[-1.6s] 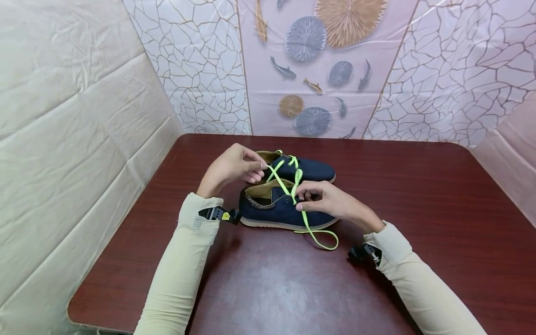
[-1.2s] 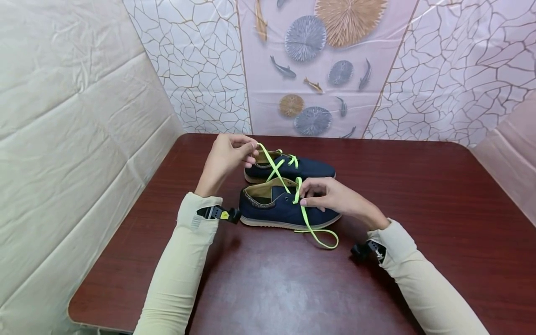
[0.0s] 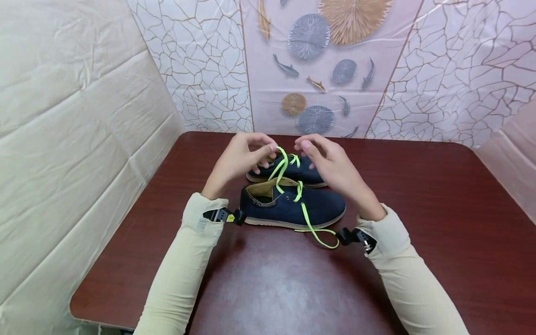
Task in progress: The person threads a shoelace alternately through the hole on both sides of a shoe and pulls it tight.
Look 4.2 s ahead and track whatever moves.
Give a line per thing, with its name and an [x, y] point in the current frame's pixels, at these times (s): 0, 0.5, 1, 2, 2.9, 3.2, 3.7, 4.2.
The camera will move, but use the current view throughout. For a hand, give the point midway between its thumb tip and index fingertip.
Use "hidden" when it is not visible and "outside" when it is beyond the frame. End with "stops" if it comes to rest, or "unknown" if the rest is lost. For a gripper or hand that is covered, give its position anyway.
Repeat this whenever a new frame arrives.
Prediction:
left hand: [282, 148] [291, 168] [288, 171] [287, 175] [285, 169] [271, 143] [253, 128] [253, 151]
right hand: [302, 148] [294, 170] [297, 175] [298, 188] [292, 178] [291, 180] [293, 182] [299, 180]

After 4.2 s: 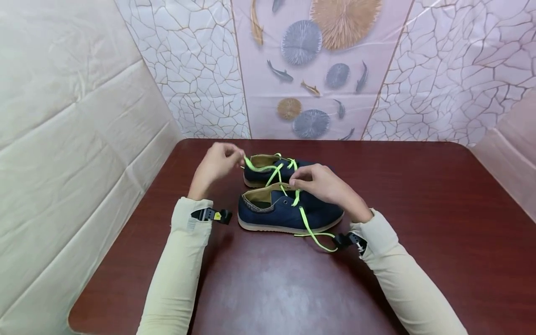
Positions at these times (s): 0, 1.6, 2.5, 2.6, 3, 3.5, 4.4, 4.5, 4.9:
neon green shoelace: [296, 198] [297, 200] [299, 204] [299, 205] [300, 219] [306, 209] [303, 209] [305, 210] [307, 218]
left hand: [249, 156] [248, 196] [257, 188] [265, 181] [294, 180] [291, 182] [296, 179] [295, 181] [295, 189]
right hand: [296, 183] [306, 244] [295, 248] [294, 249] [301, 200] [317, 139] [318, 142] [316, 146] [314, 155]

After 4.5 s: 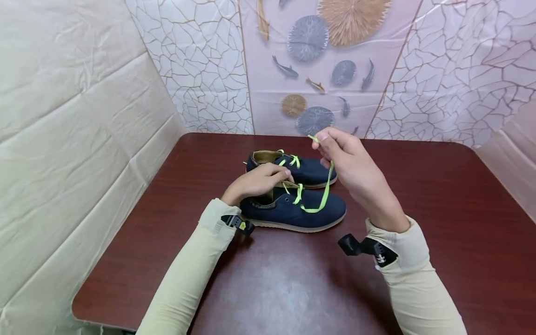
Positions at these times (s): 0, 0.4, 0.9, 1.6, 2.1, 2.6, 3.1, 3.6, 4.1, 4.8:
neon green shoelace: [308, 207] [309, 216] [307, 217] [306, 217] [307, 218] [306, 219] [307, 217] [307, 218] [308, 217] [300, 196]
left hand: [298, 178] [298, 186] [298, 188] [299, 187] [296, 187] [294, 188] [296, 188] [299, 193] [298, 191] [292, 175]
right hand: [320, 143] [318, 153] [314, 167] [306, 171] [307, 175] [303, 183] [300, 186] [301, 187] [310, 182] [309, 179]

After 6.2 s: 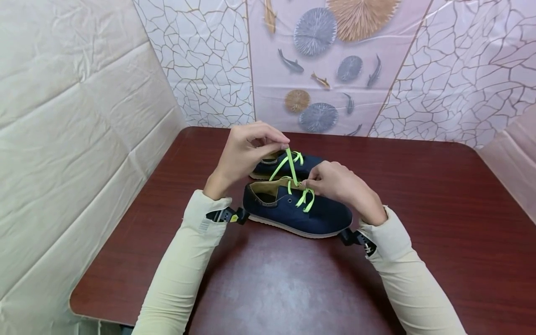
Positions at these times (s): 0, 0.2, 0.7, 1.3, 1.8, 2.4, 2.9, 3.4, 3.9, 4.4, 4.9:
left hand: [291, 145] [292, 145] [297, 140] [295, 133] [298, 134] [299, 143] [307, 178] [306, 174] [302, 161] [293, 185] [290, 196]
right hand: [311, 189] [312, 191] [308, 185] [308, 191] [308, 190] [296, 161] [304, 160] [306, 168] [304, 154] [302, 158] [305, 172]

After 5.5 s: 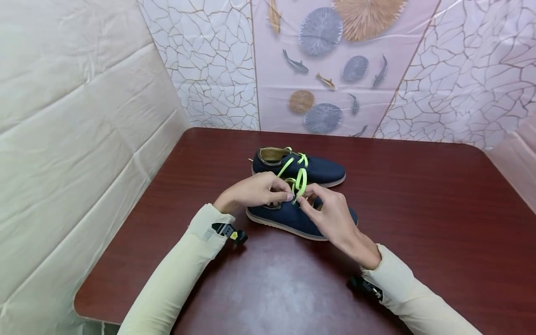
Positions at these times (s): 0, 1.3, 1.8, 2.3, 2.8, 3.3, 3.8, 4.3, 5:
neon green shoelace: [301, 187] [297, 194] [295, 197] [294, 193] [293, 192] [294, 192] [306, 195] [300, 189] [305, 188]
left hand: [297, 200] [294, 200] [291, 192] [281, 178] [278, 178] [287, 188] [305, 200] [307, 185] [300, 206]
right hand: [303, 198] [304, 207] [306, 207] [308, 207] [307, 206] [301, 203] [310, 185] [302, 197] [311, 188]

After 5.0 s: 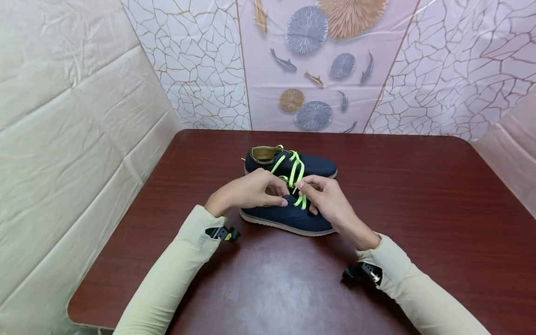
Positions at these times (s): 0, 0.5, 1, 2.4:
neon green shoelace: [296, 185] [293, 188] [293, 188] [301, 203]

